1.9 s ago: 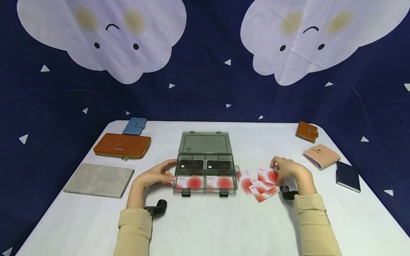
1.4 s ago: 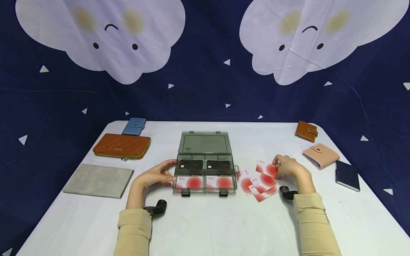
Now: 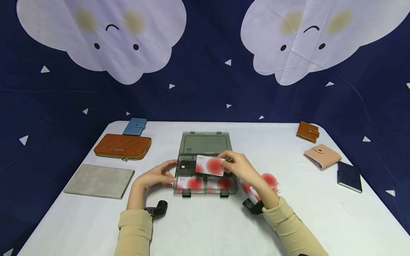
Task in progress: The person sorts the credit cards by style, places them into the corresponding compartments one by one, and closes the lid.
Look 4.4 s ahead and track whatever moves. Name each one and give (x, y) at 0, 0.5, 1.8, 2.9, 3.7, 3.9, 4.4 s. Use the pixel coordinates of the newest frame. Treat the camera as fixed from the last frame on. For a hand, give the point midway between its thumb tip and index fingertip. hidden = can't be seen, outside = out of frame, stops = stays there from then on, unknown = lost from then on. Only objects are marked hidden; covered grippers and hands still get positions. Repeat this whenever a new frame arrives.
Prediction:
red and white credit card: (209, 166) (192, 182) stops
red and white credit card: (267, 181) (267, 181) (263, 180) (252, 164) (224, 173) (222, 178) (220, 182)
right hand: (219, 162) (203, 178) (260, 177) (261, 160) (231, 167) (226, 171) (227, 180)

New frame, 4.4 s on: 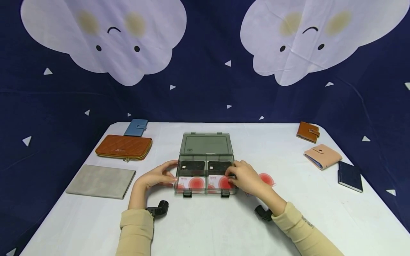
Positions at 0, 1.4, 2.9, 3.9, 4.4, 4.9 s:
red and white credit card: (266, 181) (261, 163) (192, 183) stops
red and white credit card: (248, 184) (248, 184) (248, 184) (250, 179) (254, 168) (242, 149)
right hand: (228, 179) (269, 161) (204, 178) (256, 185) (264, 172) (254, 148)

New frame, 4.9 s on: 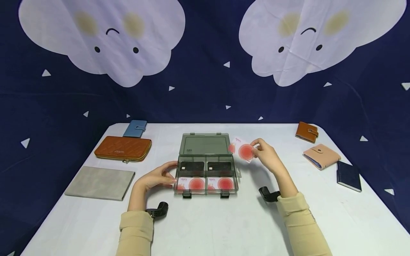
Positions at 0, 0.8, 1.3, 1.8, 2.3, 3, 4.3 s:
red and white credit card: (242, 149) (221, 182) (221, 183) (220, 184) (220, 184) (220, 184) hidden
translucent gray card box lid: (205, 144) (205, 144) (205, 144) (205, 144) (205, 136) (205, 165) hidden
left hand: (177, 172) (177, 172) (177, 172) (177, 172) (177, 173) (187, 175) unknown
right hand: (253, 148) (230, 177) (230, 176) (231, 144) (231, 129) (227, 179) unknown

